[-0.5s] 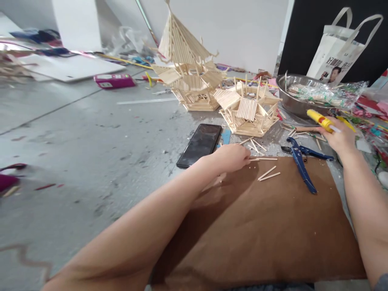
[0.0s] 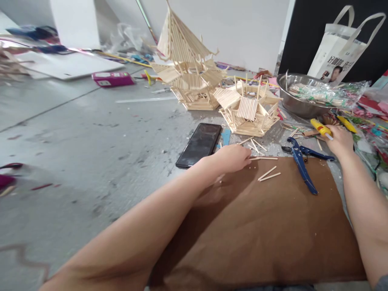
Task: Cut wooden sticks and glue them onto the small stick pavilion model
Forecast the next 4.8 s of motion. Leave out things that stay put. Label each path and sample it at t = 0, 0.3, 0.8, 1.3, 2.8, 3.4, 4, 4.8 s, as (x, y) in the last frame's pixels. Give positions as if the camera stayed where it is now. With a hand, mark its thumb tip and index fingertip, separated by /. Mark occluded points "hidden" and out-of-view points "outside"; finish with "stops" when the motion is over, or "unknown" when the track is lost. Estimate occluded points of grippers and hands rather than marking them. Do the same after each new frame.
yellow hot glue gun: (323, 129) (336, 128) (333, 133) (334, 136) stops
short wooden stick: (253, 159) (254, 159) (254, 158) (257, 164) (245, 164) stops
left hand: (248, 161)/(244, 164) (249, 160)/(245, 163) (250, 160)/(245, 163) (254, 165)/(247, 165) (260, 121)/(261, 128) (259, 122)/(254, 127) stops
right hand: (323, 134)/(325, 127) (337, 126)/(335, 133) (337, 129)/(338, 131) (295, 133)/(293, 135) (271, 120)/(258, 115) (267, 122)/(257, 112) stops

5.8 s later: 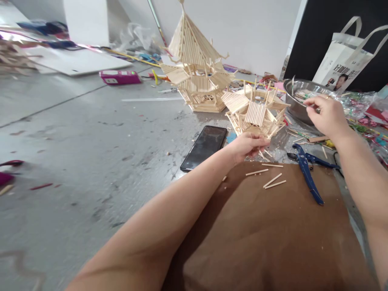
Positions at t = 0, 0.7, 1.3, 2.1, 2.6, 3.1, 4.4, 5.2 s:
short wooden stick: (267, 139) (272, 171) (271, 178) stops
short wooden stick: hidden hidden (300, 127) (278, 126) (266, 121) (265, 119) (265, 120) (269, 130)
left hand: (271, 142)/(267, 146) (262, 173)/(259, 176) (262, 178)/(259, 179) (275, 136)/(276, 142) (266, 127)/(266, 135) (265, 125)/(264, 133) (267, 131)/(264, 132) (269, 135)/(263, 138)
right hand: (307, 111)/(300, 105) (302, 140)/(298, 140) (299, 128)/(298, 122) (278, 124)/(281, 118) (276, 128)/(268, 123) (275, 129)/(265, 119) (273, 128)/(265, 118) (281, 128)/(273, 115)

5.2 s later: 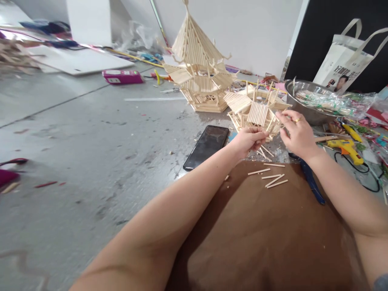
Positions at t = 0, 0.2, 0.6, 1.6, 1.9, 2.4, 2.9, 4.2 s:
blue pipe cutter: (310, 176) (310, 176) (310, 176) (320, 151) (331, 138) (325, 147) (323, 152) (309, 144)
short wooden stick: (271, 129) (279, 137) (289, 157) (271, 142) (283, 151) (288, 161) (303, 185) (281, 148)
left hand: (271, 134)/(265, 137) (276, 147)/(271, 149) (289, 162)/(285, 165) (277, 147)/(270, 151) (288, 159)/(283, 161) (295, 169)/(288, 170) (309, 193)/(306, 194) (276, 153)/(274, 155)
right hand: (283, 128)/(275, 115) (290, 133)/(285, 120) (288, 150)/(285, 148) (315, 158)/(324, 163) (333, 155)/(336, 162) (316, 161)/(302, 150) (310, 165)/(300, 158) (299, 160)/(303, 140)

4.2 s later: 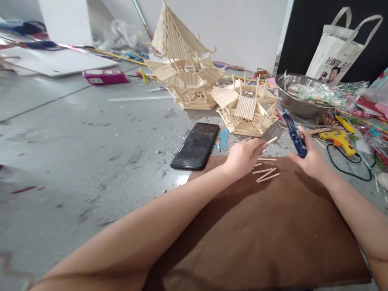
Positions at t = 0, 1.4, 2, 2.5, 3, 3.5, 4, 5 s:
blue pipe cutter: (295, 134) (282, 146) (282, 146) (282, 146) (282, 147) stops
left hand: (264, 146)/(264, 149) (264, 147)/(262, 154) (264, 147)/(261, 155) (265, 147)/(262, 154) (265, 148)/(260, 156) (264, 148)/(259, 157) (264, 148)/(262, 150) (264, 148)/(265, 149)
right hand: (289, 152)/(293, 133) (285, 160)/(284, 141) (285, 160)/(284, 142) (286, 160)/(284, 142) (287, 162)/(285, 148) (287, 162)/(286, 151) (287, 162)/(287, 157) (284, 162)/(285, 152)

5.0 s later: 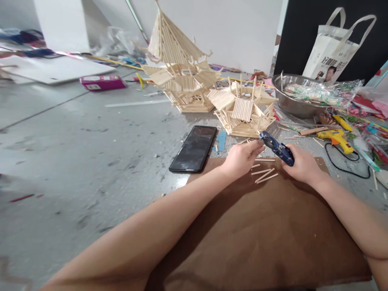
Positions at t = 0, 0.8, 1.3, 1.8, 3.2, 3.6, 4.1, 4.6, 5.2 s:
yellow hot glue gun: (336, 138) (336, 138) (336, 138) (336, 138) (336, 138) (336, 138) (336, 138) (334, 135) (336, 120)
blue pipe cutter: (278, 149) (289, 138) (286, 147) (291, 156) stops
short wooden stick: (262, 146) (261, 137) (252, 122) (253, 115) (253, 114) (253, 115) (253, 117) (264, 123) (272, 127)
left hand: (262, 149)/(264, 150) (260, 143)/(262, 148) (253, 128)/(252, 137) (253, 121)/(253, 128) (253, 121)/(251, 126) (255, 122)/(251, 127) (257, 124)/(254, 130) (262, 133)/(263, 138) (267, 138)/(268, 146)
right hand: (283, 162)/(283, 153) (288, 150)/(297, 140) (285, 154)/(296, 141) (285, 154)/(295, 142) (285, 155)/(295, 142) (285, 155)/(295, 143) (305, 137)/(307, 135) (337, 143)/(339, 144) (323, 131)/(321, 128)

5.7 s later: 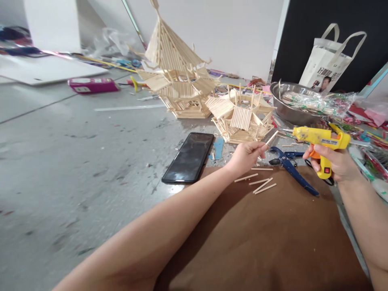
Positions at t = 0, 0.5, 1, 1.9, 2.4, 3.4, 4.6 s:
yellow hot glue gun: (323, 144) (320, 146) (320, 147) (318, 146) (315, 148) (280, 126) (278, 127)
short wooden stick: (272, 138) (273, 139) (273, 139) (273, 139) (273, 138) (248, 122) (248, 122)
left hand: (267, 148)/(268, 154) (266, 149)/(269, 155) (267, 148)/(269, 155) (267, 149)/(266, 158) (267, 148)/(267, 157) (250, 131)/(250, 140) (251, 132)/(251, 140)
right hand: (314, 148)/(311, 151) (308, 150)/(309, 156) (308, 150)/(309, 157) (307, 149)/(308, 156) (303, 151)/(304, 158) (268, 131)/(273, 134) (270, 133)/(272, 135)

